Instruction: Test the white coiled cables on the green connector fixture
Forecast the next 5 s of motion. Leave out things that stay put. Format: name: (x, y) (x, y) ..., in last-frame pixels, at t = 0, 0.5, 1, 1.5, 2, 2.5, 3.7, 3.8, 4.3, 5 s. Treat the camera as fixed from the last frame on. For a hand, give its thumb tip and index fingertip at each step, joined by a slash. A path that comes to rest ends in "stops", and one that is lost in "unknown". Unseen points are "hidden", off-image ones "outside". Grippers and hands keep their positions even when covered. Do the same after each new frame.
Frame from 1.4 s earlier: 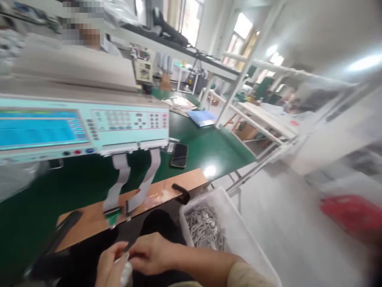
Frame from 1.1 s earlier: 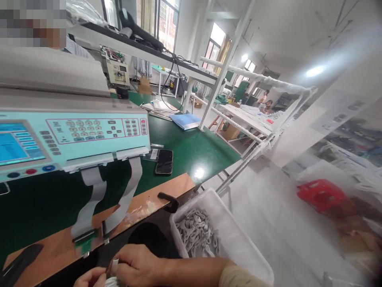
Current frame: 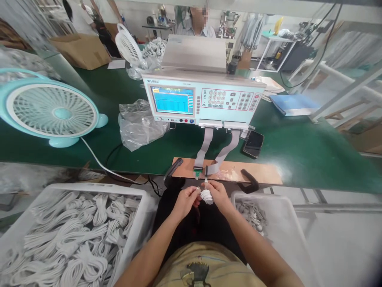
white coiled cable: hidden hidden hidden hidden hidden (134, 208) (203, 216) (203, 216) (202, 207) (206, 196)
left hand: (200, 190)/(201, 195) (198, 182)/(199, 190) (198, 181)/(199, 190) (196, 184)/(197, 191) (103, 200)/(100, 196) (133, 192)/(136, 190) (203, 198)/(204, 202) (201, 198)/(203, 200) (200, 194)/(203, 191) (197, 187)/(200, 190)
right hand: (205, 183)/(202, 187) (205, 181)/(202, 184) (205, 181)/(202, 182) (204, 184)/(203, 183) (203, 184)/(202, 183) (204, 181)/(200, 183) (207, 207)/(204, 210) (207, 206)/(202, 209) (204, 195)/(202, 200) (205, 184)/(202, 187)

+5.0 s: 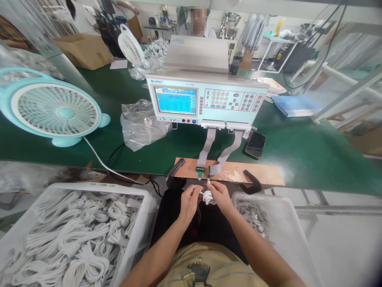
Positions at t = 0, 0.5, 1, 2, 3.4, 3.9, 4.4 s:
white coiled cable: hidden hidden hidden hidden hidden (104, 207) (118, 219)
left hand: (200, 187)/(203, 190) (202, 190)/(204, 194) (200, 183)/(202, 190) (200, 181)/(204, 184) (120, 203)/(116, 202) (111, 205)/(109, 199) (117, 197)/(124, 196)

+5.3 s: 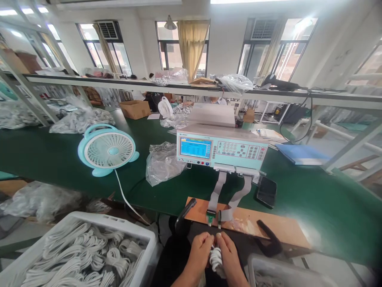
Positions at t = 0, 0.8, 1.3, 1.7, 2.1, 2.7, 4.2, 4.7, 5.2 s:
white coiled cable: hidden (214, 273) (217, 250) (219, 247) (219, 247) (216, 246) stops
left hand: (214, 234)/(213, 248) (214, 244)/(215, 246) (216, 241)/(214, 242) (212, 241)/(215, 238) (212, 240)/(212, 236) (212, 229)/(211, 239) (134, 242)/(131, 239) (134, 243)/(134, 239) unknown
right hand: (216, 232)/(216, 242) (217, 257)/(214, 259) (221, 233)/(218, 239) (220, 232)/(218, 236) (218, 231)/(216, 234) (218, 227)/(217, 231) (218, 231)/(216, 229) stops

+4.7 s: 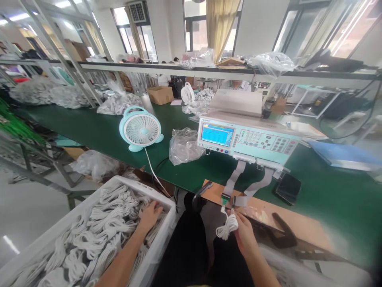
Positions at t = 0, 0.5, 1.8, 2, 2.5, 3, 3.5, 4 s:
white coiled cable: hidden hidden (220, 247) (225, 241) (222, 246) (226, 238) (236, 241) (230, 225)
right hand: (232, 212)/(229, 211) (233, 211)/(229, 211) (228, 258)/(225, 245) (233, 237)/(228, 236) (222, 232)/(220, 240) (232, 230)/(226, 232) (235, 221)/(235, 229) (233, 214)/(231, 218)

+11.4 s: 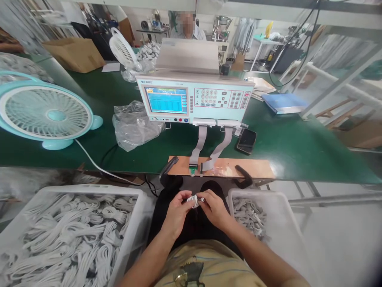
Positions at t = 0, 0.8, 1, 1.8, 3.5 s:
white coiled cable: (195, 202) (200, 205) (203, 202) (195, 193) (195, 189)
left hand: (195, 201)/(191, 195) (202, 195)/(200, 198) (199, 191)/(199, 197) (193, 181)/(196, 186) (118, 202)/(121, 195)
right hand: (202, 202)/(196, 198) (201, 191)/(200, 188) (200, 185)/(201, 189) (199, 178)/(197, 183) (198, 180)/(197, 180)

